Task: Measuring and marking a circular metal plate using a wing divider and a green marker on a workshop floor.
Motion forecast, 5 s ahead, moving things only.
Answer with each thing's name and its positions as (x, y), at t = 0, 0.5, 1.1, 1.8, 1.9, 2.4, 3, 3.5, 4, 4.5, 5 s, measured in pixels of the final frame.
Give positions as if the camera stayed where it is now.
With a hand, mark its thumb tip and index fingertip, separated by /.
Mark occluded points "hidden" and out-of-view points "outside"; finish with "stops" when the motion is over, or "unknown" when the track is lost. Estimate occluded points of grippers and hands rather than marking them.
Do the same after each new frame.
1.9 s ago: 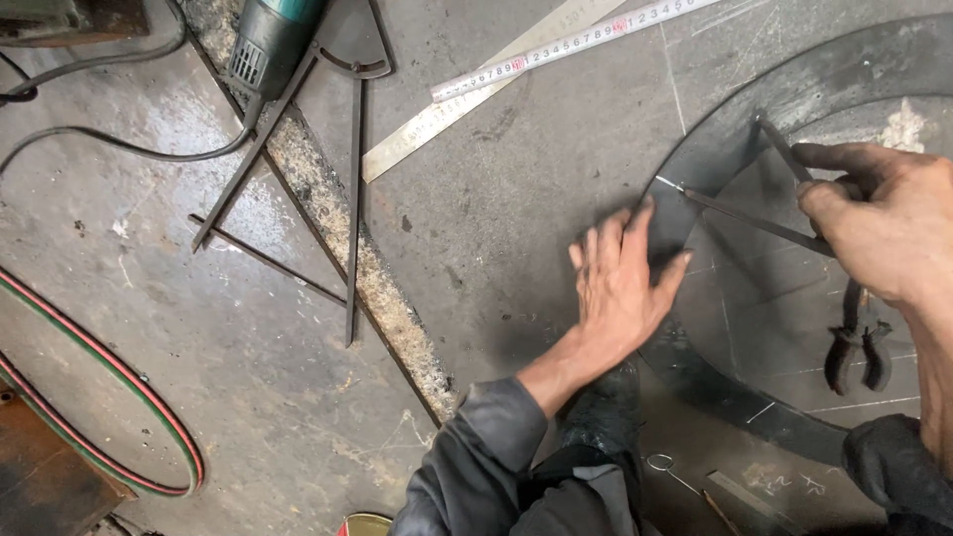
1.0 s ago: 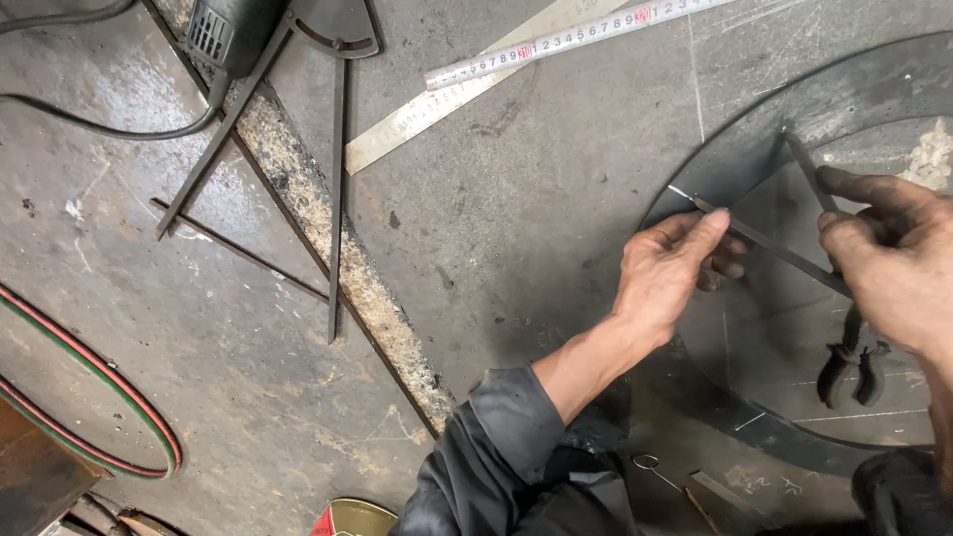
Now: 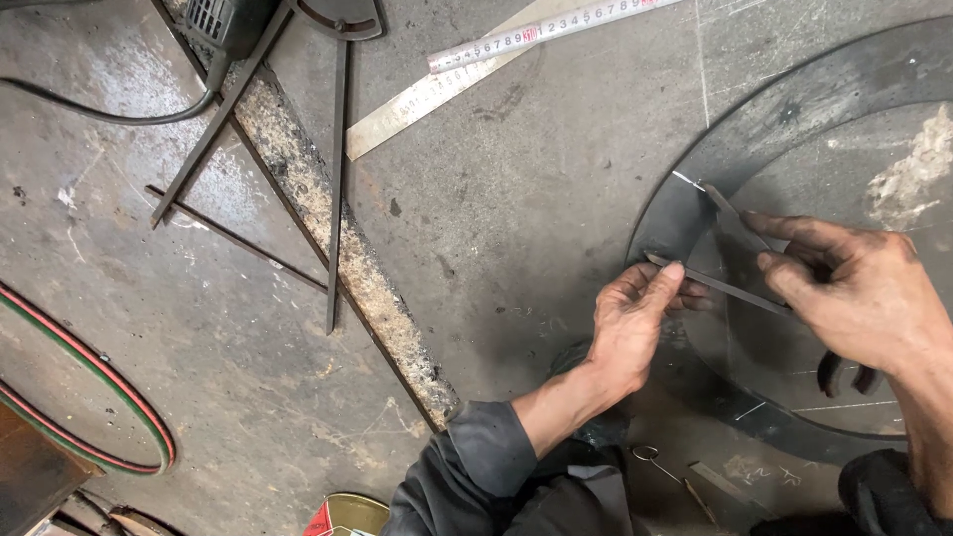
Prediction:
dark metal wing divider: (759, 271) (754, 265) (748, 261) (752, 262) (752, 264) (750, 282) (740, 309) (737, 306) (732, 302) (730, 303) (730, 290)
left hand: (675, 268)/(684, 279) (676, 268)/(685, 276) (676, 267)/(684, 275) (685, 270)/(692, 270) (684, 272)/(693, 272) (688, 291)/(694, 293) (675, 317)/(686, 323) (674, 316)/(688, 320) (670, 310)/(687, 315) (669, 309)/(697, 322) (704, 343)/(629, 273)
right hand: (766, 268)/(765, 227) (769, 254)/(765, 217) (762, 251)/(751, 216) (765, 257)/(755, 216) (762, 254)/(752, 213) (766, 277)/(759, 229) (749, 308)/(737, 275) (746, 304)/(734, 273) (733, 300)/(720, 263) (729, 307)/(725, 269) (725, 308)/(726, 262)

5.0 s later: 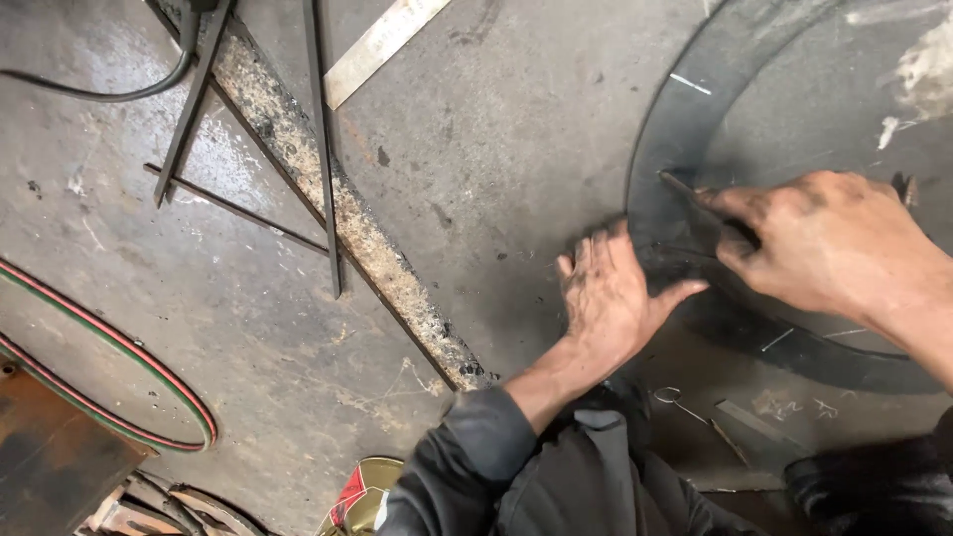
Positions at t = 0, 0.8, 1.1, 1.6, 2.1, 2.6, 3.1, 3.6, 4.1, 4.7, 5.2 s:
dark metal wing divider: (727, 232) (746, 199) (767, 150) (876, 89) outside outside outside (889, 148) (894, 156) (899, 159) (886, 156)
large flat steel ring plate: (703, 77) (738, 45) (742, 25) outside outside stops
left hand: (701, 291)/(620, 225) (727, 244)/(639, 178) (720, 192)/(656, 118) (747, 131)/outside (835, 96)/(825, 30) (881, 59)/(895, 89) (886, 68)/(891, 106) (802, 131)/(811, 151) (799, 134)/(808, 156) (803, 136)/(810, 157) (790, 133)/(801, 151)
right hand: (721, 251)/(722, 203) (744, 217)/(742, 165) (770, 160)/(779, 109) (882, 77)/(902, 29) outside outside outside (933, 151)/(951, 98) (925, 148)/(940, 95) (935, 150)/(943, 95) (911, 148)/(925, 100)

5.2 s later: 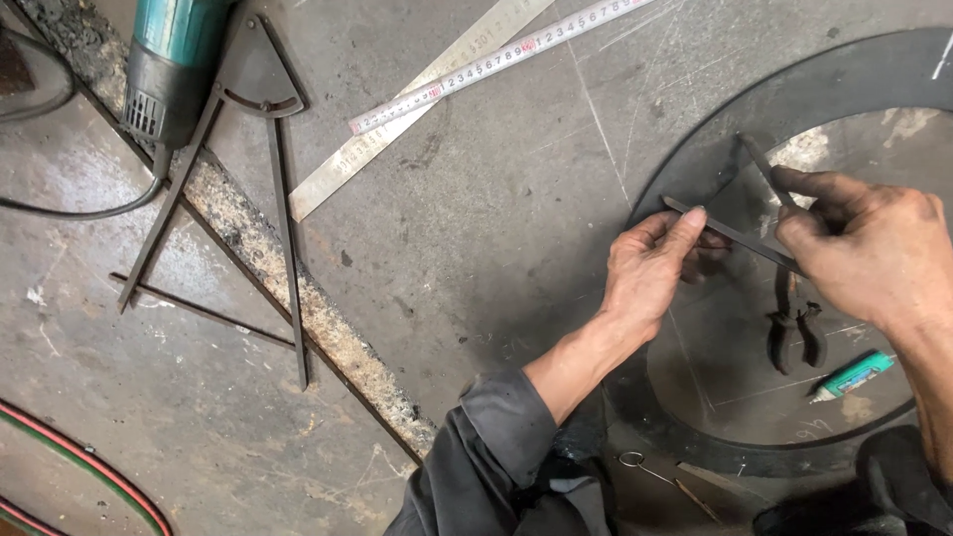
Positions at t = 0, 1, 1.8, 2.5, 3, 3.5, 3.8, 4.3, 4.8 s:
dark metal wing divider: (774, 231) (778, 219) (725, 268) (723, 261) (717, 261) (713, 258) (712, 259) (705, 302) (707, 303)
left hand: (696, 215)/(709, 227) (705, 218)/(718, 234) (662, 272)/(674, 287) (661, 268)/(672, 286) (660, 269)/(675, 285) (661, 271)/(681, 285) (661, 270)/(680, 283) (650, 316)/(666, 326) (651, 315)/(666, 326)
right hand: (792, 225)/(795, 183) (793, 214)/(787, 169) (739, 266)/(732, 223) (734, 257)/(724, 215) (728, 255)/(715, 213) (724, 257)/(711, 212) (722, 256)/(707, 213) (712, 304)/(701, 266) (707, 308)/(698, 274)

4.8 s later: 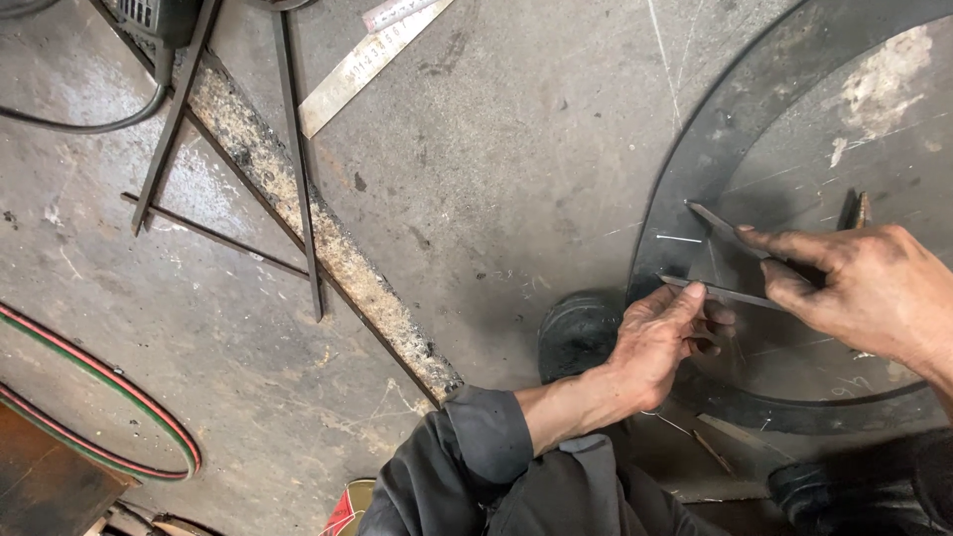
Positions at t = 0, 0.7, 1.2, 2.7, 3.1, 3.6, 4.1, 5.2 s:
dark metal wing divider: (764, 278) (751, 277) (740, 279) (945, 152) outside outside outside (855, 205)
large flat steel ring plate: (752, 94) (752, 94) (752, 94) (882, 61) (823, 101) stops
left hand: (697, 287)/(712, 300) (691, 285)/(707, 300) (692, 287)/(709, 299) (765, 195)/(821, 61) (824, 163)/(826, 155) (830, 147)/(838, 139) (847, 143)/(853, 146) (751, 193)/(757, 206)
right hand: (762, 284)/(756, 245) (759, 288)/(753, 246) (746, 297)/(748, 249) (952, 141)/outside outside outside outside (886, 201)/(895, 160)

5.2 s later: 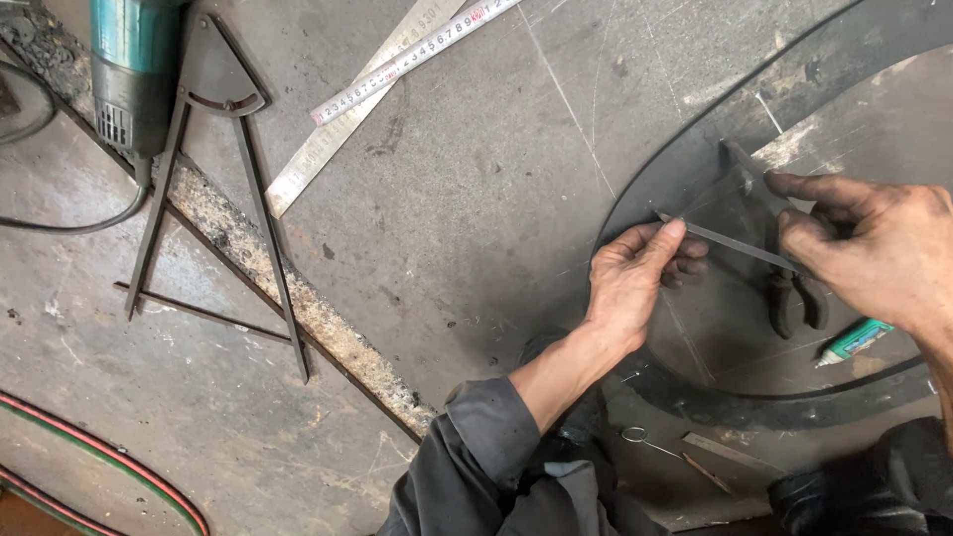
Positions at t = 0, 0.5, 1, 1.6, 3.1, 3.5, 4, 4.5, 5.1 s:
dark metal wing divider: (767, 228) (762, 228) (757, 224) (733, 265) (721, 272) (717, 273) (714, 267) (720, 256) (793, 186)
large flat steel ring plate: (740, 131) (740, 131) (740, 131) (740, 131) (740, 131) (740, 131) (740, 131) (713, 136) (752, 91)
left hand: (674, 227)/(684, 236) (670, 219)/(682, 227) (672, 217)/(686, 228) (653, 268)/(664, 277) (640, 275)/(653, 287) (637, 274)/(649, 284) (642, 274)/(655, 284) (654, 312)/(586, 259) (683, 253)/(653, 157)
right hand: (792, 222)/(795, 183) (782, 223)/(786, 184) (776, 218)/(778, 174) (749, 255)/(745, 209) (737, 267)/(728, 229) (732, 270)/(727, 231) (719, 274)/(717, 225) (722, 265)/(720, 209) (803, 192)/(817, 146)

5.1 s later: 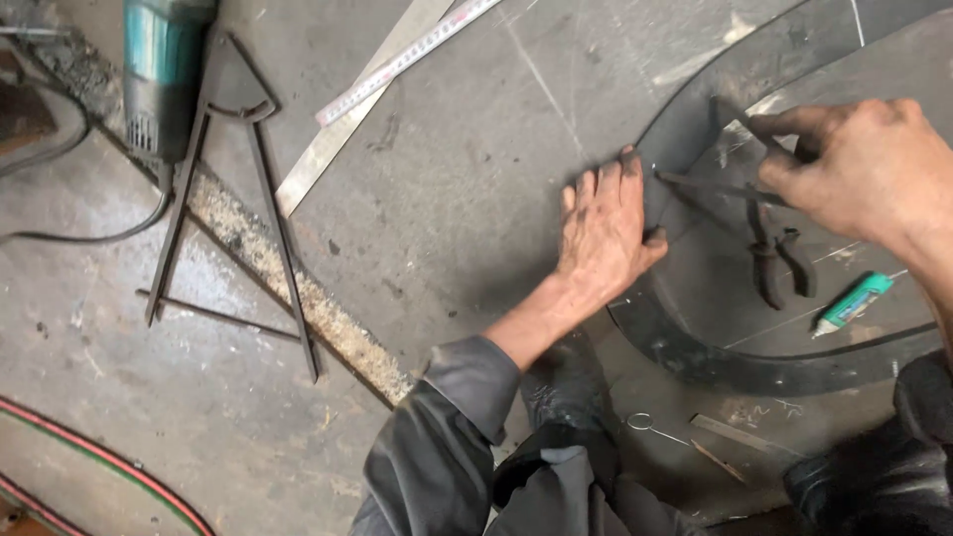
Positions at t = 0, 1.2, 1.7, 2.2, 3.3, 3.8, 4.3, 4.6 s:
dark metal wing divider: (759, 171) (754, 187) (734, 219) (732, 217) (719, 201) (719, 200) (722, 198) (711, 242)
left hand: (659, 239)/(625, 148) (664, 184)/(675, 189) (640, 215)/(653, 222) (642, 214)/(656, 219) (637, 207)/(651, 213) (643, 209)/(660, 217) (647, 211)/(663, 219) (634, 252)/(646, 258)
right hand: (768, 176)/(779, 133) (794, 181)/(792, 138) (746, 214)/(743, 177) (751, 213)/(752, 175) (732, 197)/(734, 157) (733, 191)/(730, 150) (736, 192)/(727, 152) (727, 243)/(721, 193)

